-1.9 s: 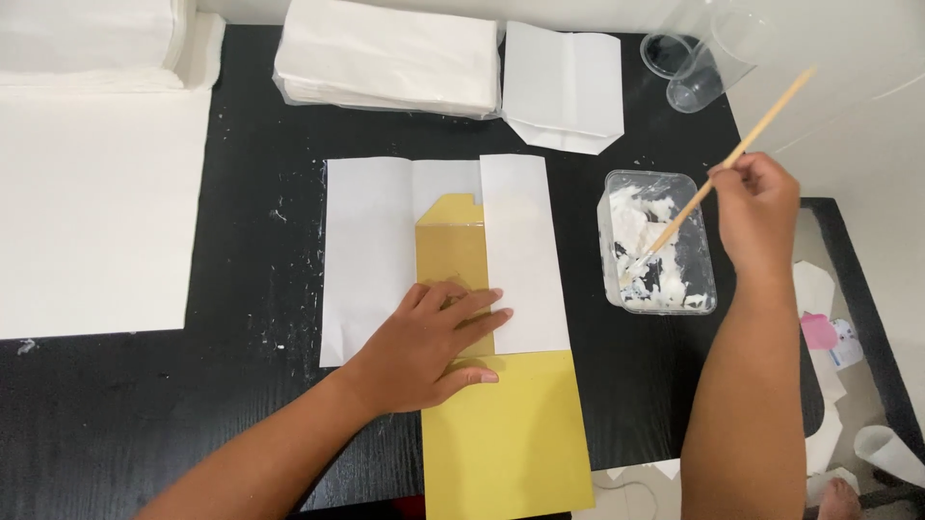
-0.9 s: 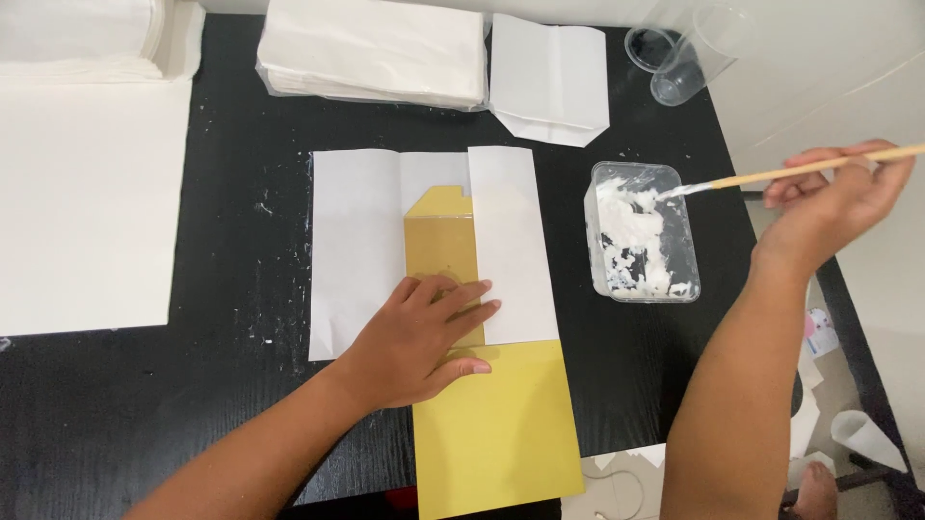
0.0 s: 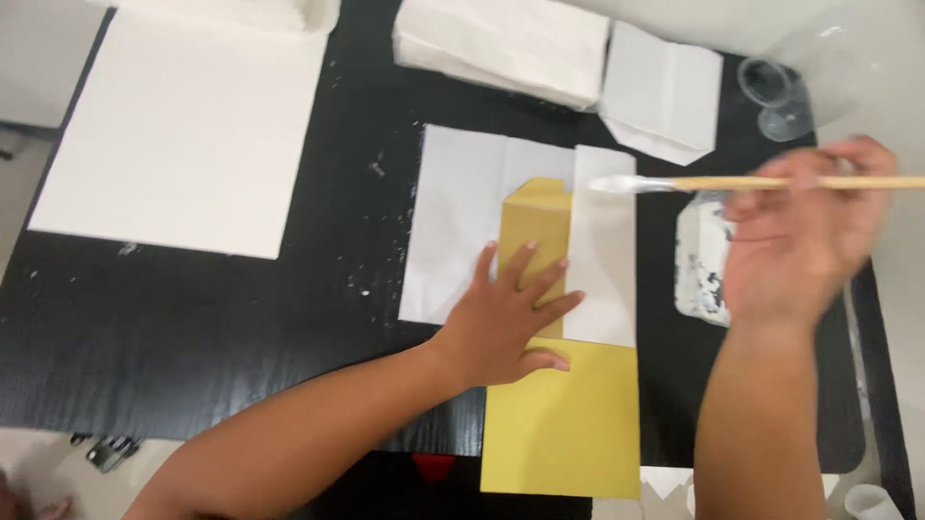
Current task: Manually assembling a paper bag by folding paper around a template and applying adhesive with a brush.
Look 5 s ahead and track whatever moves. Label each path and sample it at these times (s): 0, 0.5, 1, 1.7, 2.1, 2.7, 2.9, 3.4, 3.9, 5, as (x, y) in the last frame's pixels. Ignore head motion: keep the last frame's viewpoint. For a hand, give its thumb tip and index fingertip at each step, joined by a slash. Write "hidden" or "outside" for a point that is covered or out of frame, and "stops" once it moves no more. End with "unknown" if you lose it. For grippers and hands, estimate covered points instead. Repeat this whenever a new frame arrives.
wooden glue brush: (766, 183) (581, 234) (577, 256) (569, 268) (557, 270) (569, 257) (571, 266) (522, 136) (462, 135) (494, 177)
left hand: (566, 369)/(581, 295) (565, 367)/(563, 299) (564, 361)/(547, 291) (568, 358)/(548, 285) (562, 349)/(551, 284) (563, 362)/(552, 280) (562, 361)/(550, 281) (564, 364)/(564, 302) (558, 359)/(558, 304) (562, 369)/(549, 288)
right hand: (797, 170)/(840, 154) (511, 249)/(529, 228) (496, 271)/(514, 261) (493, 285)/(507, 274) (484, 289)/(494, 275) (491, 264)/(504, 248) (486, 262)/(502, 244) (453, 190)/(464, 180) (408, 197)/(427, 190) (411, 225)/(434, 229)

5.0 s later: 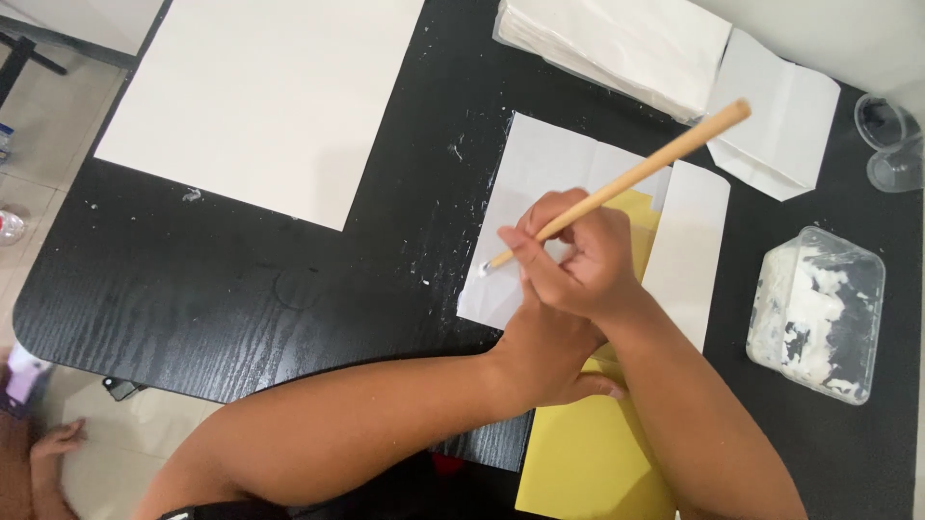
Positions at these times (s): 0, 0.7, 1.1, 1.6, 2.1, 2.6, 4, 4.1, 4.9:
wooden glue brush: (614, 188) (557, 210) (653, 145) (655, 148) (640, 165) (655, 159) (670, 157) (671, 159) (681, 155)
left hand: (626, 398)/(619, 308) (619, 391)/(601, 332) (623, 397)/(627, 314) (626, 399)/(625, 319) (631, 403)/(633, 318) stops
right hand: (507, 224)/(533, 233) (482, 261)/(499, 270) (545, 199)/(556, 186) (548, 200)/(550, 178) (539, 206)/(542, 186) (556, 196)/(558, 176) (570, 170)/(576, 158) (570, 176)/(573, 167) (585, 157)/(589, 143)

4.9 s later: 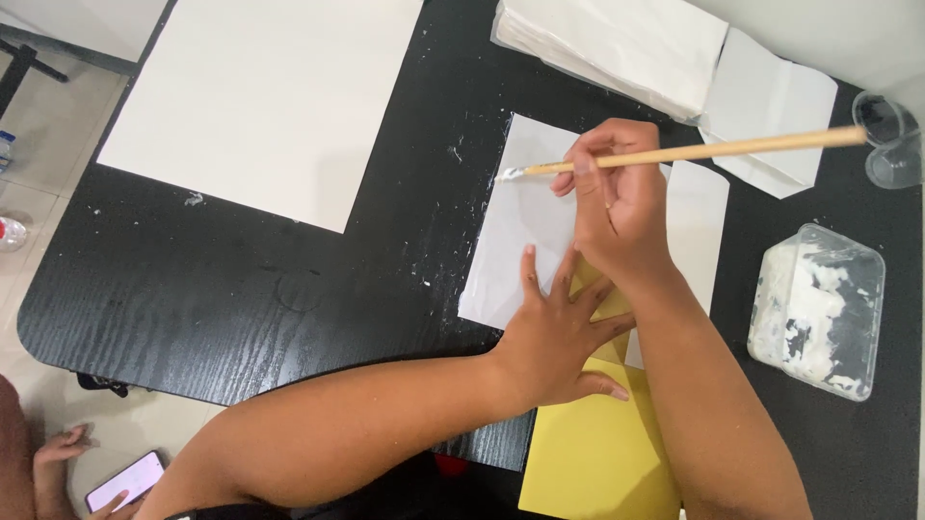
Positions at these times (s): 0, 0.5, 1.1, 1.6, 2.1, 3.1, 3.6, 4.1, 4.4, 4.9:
wooden glue brush: (679, 153) (627, 172) (581, 215) (780, 190) outside outside outside outside outside (712, 95)
left hand: (633, 400)/(634, 317) (631, 400)/(634, 315) (621, 392)/(614, 321) (629, 399)/(646, 314) stops
right hand: (585, 156)/(589, 142) (538, 212)/(527, 192) (508, 255)/(484, 238) (759, 182)/(786, 137) outside outside outside outside outside (623, 114)/(629, 94)

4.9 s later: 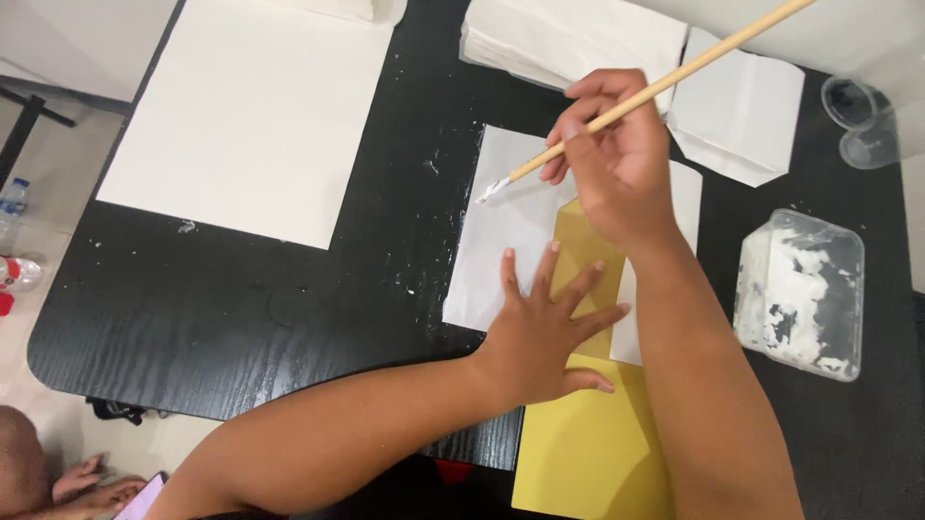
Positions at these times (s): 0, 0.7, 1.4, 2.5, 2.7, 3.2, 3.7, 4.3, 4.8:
wooden glue brush: (646, 95) (637, 97) (609, 108) (632, 111) (620, 113) (631, 108) (628, 103) (639, 118) (636, 116)
right hand: (567, 119)/(572, 100) (549, 125)/(553, 110) (525, 153)/(530, 133) (545, 132)/(554, 118) (535, 135)/(543, 120) (547, 124)/(559, 106) (550, 118)/(560, 107) (565, 118)/(571, 103) (569, 111)/(572, 104)

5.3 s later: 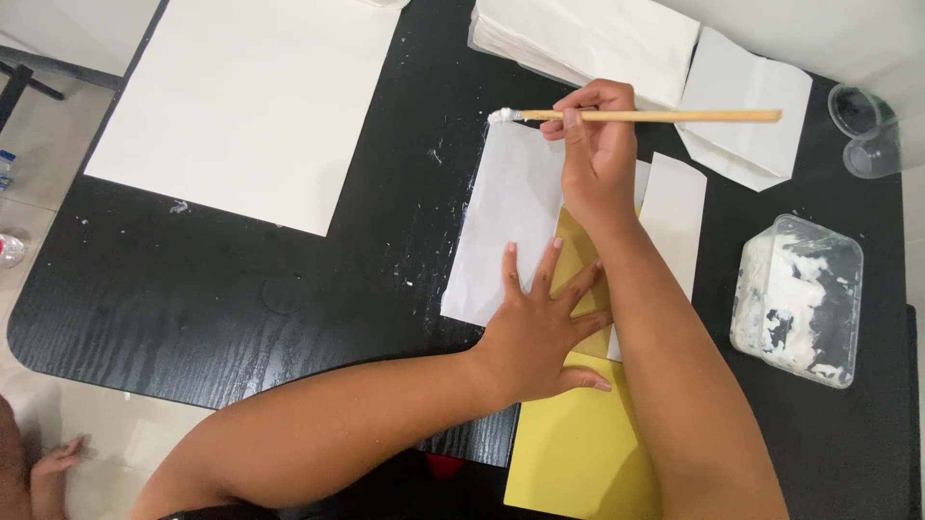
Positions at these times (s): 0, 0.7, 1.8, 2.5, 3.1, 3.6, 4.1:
wooden glue brush: (636, 116) (656, 128) (663, 130) (667, 118) (669, 114) (662, 131) (606, 154)
right hand: (570, 106)/(568, 101) (567, 140)/(573, 131) (591, 108)/(586, 106) (594, 106)/(596, 104) (587, 108)/(588, 105) (577, 122)/(575, 116) (512, 198)/(501, 191)

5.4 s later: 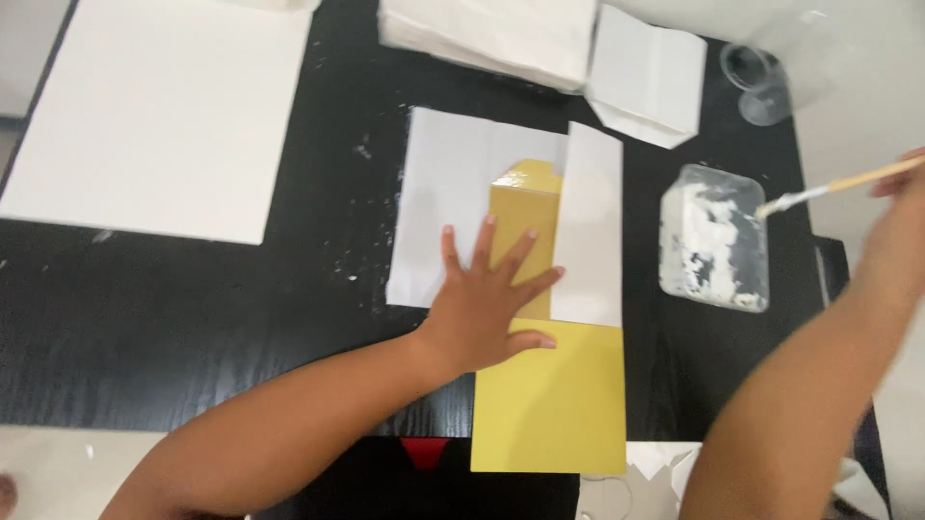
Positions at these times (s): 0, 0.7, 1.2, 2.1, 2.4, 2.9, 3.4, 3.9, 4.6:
wooden glue brush: (867, 178) (811, 182) (756, 191) (771, 193) stops
creased white paper sheet: (476, 214) (476, 214) (476, 214) (476, 214) (476, 214) (471, 218) (479, 222) (488, 225) (519, 232)
left hand: (555, 347)/(561, 268) (556, 348)/(566, 273) (565, 350)/(560, 275) (544, 301)/(539, 248) (493, 156)/(459, 116) (494, 147)/(460, 122) (429, 149)/(417, 100) (469, 299)/(381, 183) (509, 314)/(442, 229)
right hand: outside/(895, 166) (788, 185)/(779, 201) (744, 203)/(782, 181) (556, 212)/(559, 178) (555, 220)/(560, 178) (553, 218)/(558, 176) (553, 218)/(561, 172) (555, 214)/(562, 173) (576, 230)/(574, 170)

